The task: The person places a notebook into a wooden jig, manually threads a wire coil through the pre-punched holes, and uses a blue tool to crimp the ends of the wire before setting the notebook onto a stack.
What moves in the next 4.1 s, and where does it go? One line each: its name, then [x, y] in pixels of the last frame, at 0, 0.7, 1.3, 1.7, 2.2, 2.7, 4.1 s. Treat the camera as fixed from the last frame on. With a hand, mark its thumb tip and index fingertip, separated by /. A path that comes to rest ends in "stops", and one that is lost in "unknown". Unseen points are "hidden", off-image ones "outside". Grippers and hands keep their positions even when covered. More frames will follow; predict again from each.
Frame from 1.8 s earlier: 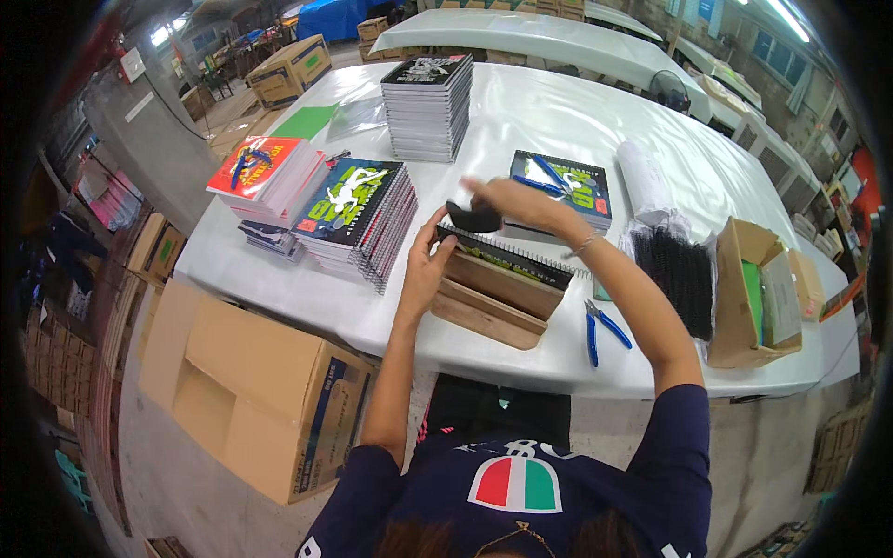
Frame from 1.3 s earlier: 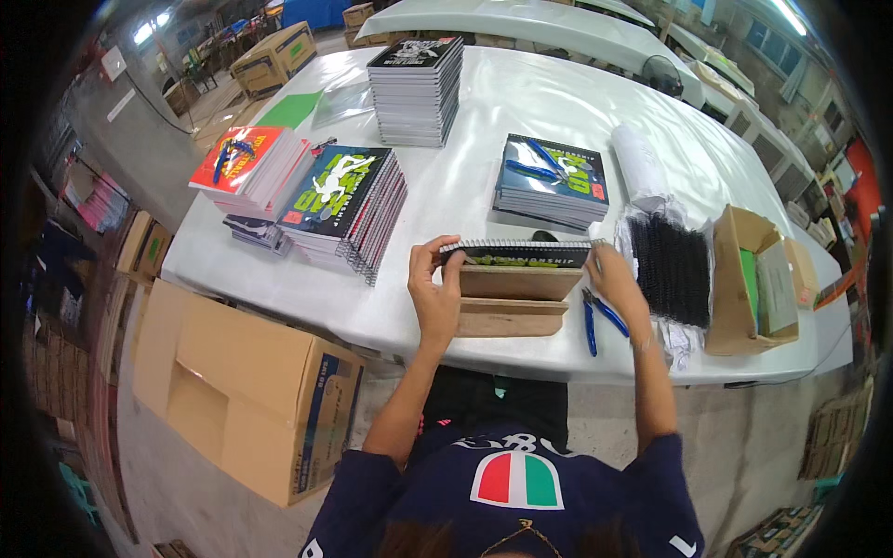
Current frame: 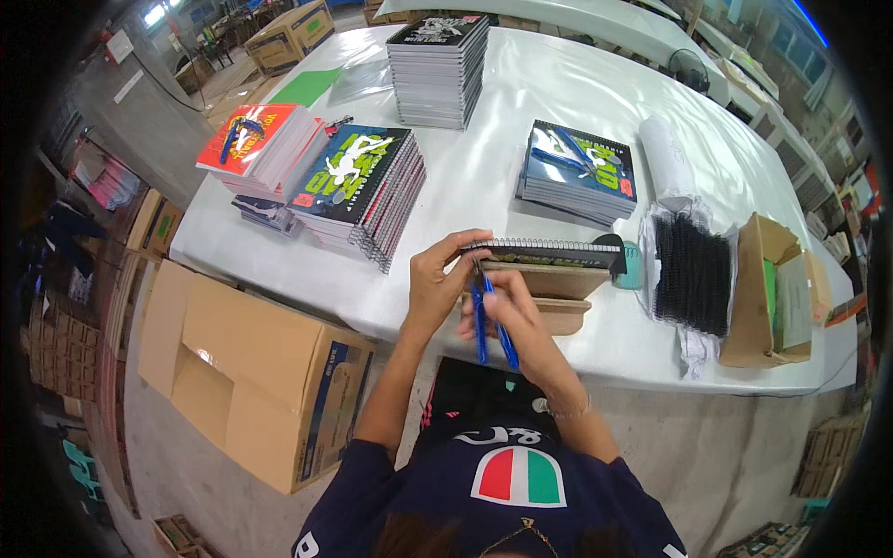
blue and green notebook: [541, 257] [344, 154] [347, 173] [353, 166] stops
blue and green notebook: [580, 159] [580, 159] [580, 159] [580, 159] [591, 155] [687, 146] [517, 246]
blue-handled pliers: [487, 315] [627, 325] [631, 336] stops
black wire coil: [541, 244] [315, 121] [314, 155] [319, 158] [316, 158] [316, 158] hidden
left hand: [473, 254]/[485, 235] [279, 167]/[284, 164] [294, 191]/[286, 188] [337, 191]/[351, 182] [334, 194]/[351, 184] [352, 249]/[379, 225] [449, 216]/[425, 185]
right hand: [488, 305]/[482, 282] [620, 327]/[626, 310] [641, 263]/[641, 253] [635, 169]/[637, 171] [636, 160]/[641, 158] [711, 205]/[714, 201] [724, 308]/[725, 305]

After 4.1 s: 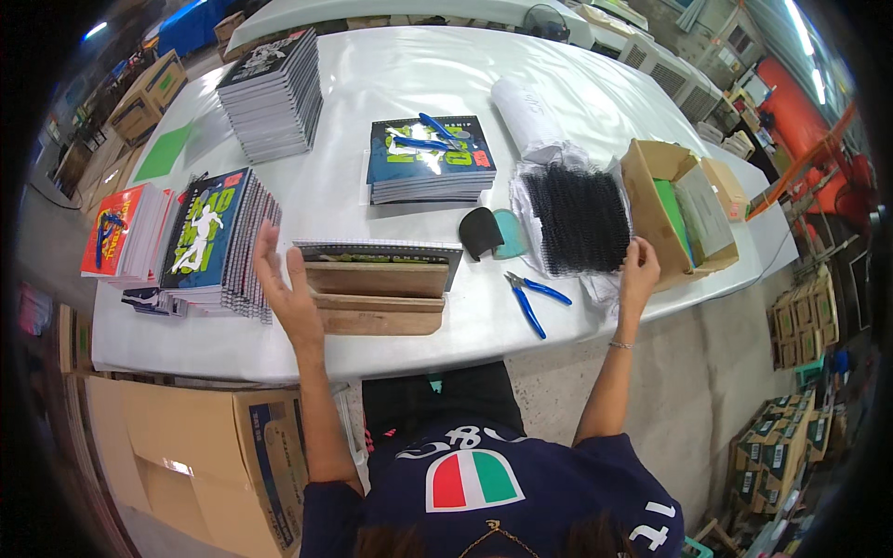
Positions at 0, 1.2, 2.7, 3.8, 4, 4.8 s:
wooden jig: [374, 296] [374, 296] [374, 296] [426, 310] [425, 310] [415, 307]
black rubber pad: [480, 232] [480, 232] [478, 231] [403, 242] [401, 235] [413, 238]
black wire coil: [628, 237] [485, 255] [469, 250] [460, 287] [448, 269] [493, 271]
left hand: [300, 251]/[270, 226] [461, 267]/[445, 256] [460, 258]/[455, 238] [416, 256]/[409, 242] [413, 253]/[404, 241] [387, 254]/[367, 242]
right hand: [627, 241]/[628, 238] [485, 257]/[477, 241] [474, 253]/[471, 241] [429, 274]/[401, 236] [421, 266]/[399, 221] [440, 262]/[407, 245]

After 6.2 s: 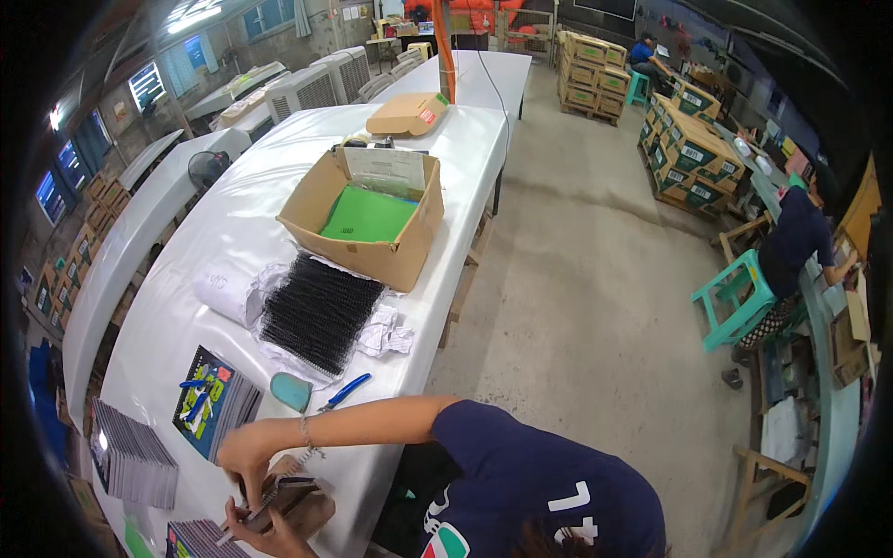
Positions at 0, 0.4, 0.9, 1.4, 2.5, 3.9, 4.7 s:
wooden jig: [297, 511] [299, 515] [299, 515] [299, 515] [287, 525] [281, 524] [291, 516]
black rubber pad: [248, 491] [249, 516] [247, 519] [241, 521] [231, 513] hidden [235, 503]
black wire coil: [300, 459] [319, 465] [319, 470] [316, 470] [274, 476] [259, 469] [254, 484]
left hand: [261, 502]/[228, 495] [253, 509]/[219, 504] [261, 512]/[214, 522] [263, 504]/[215, 517] [254, 522]/[228, 524] [231, 521]/[211, 510] [262, 534]/[249, 530]
right hand: [270, 499]/[252, 480] [275, 528]/[256, 514] [269, 541]/[250, 532] [267, 542]/[245, 537] [258, 536]/[231, 524] [224, 499]/[221, 474] [328, 411]/[310, 393]

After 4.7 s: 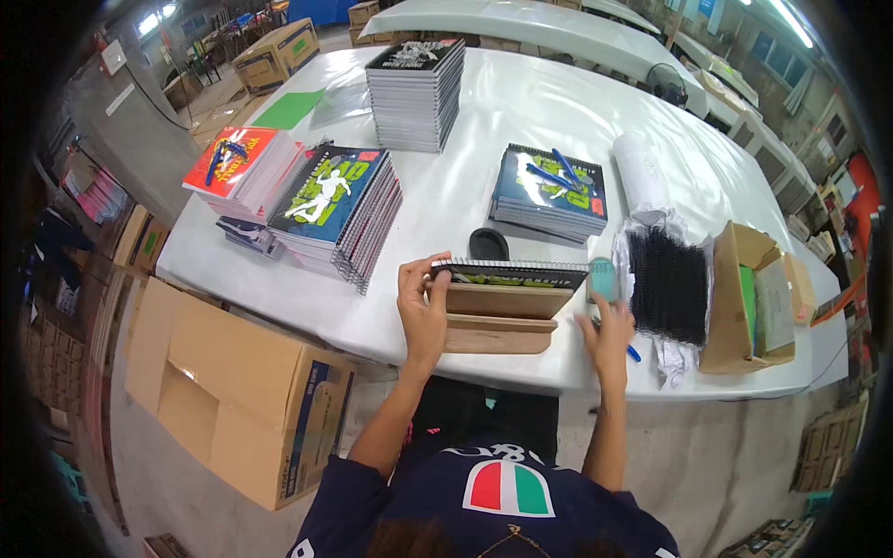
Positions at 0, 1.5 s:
blue-handled pliers: [625, 346] [464, 343]
right hand: [584, 319]/[597, 296] [462, 321]/[463, 302]

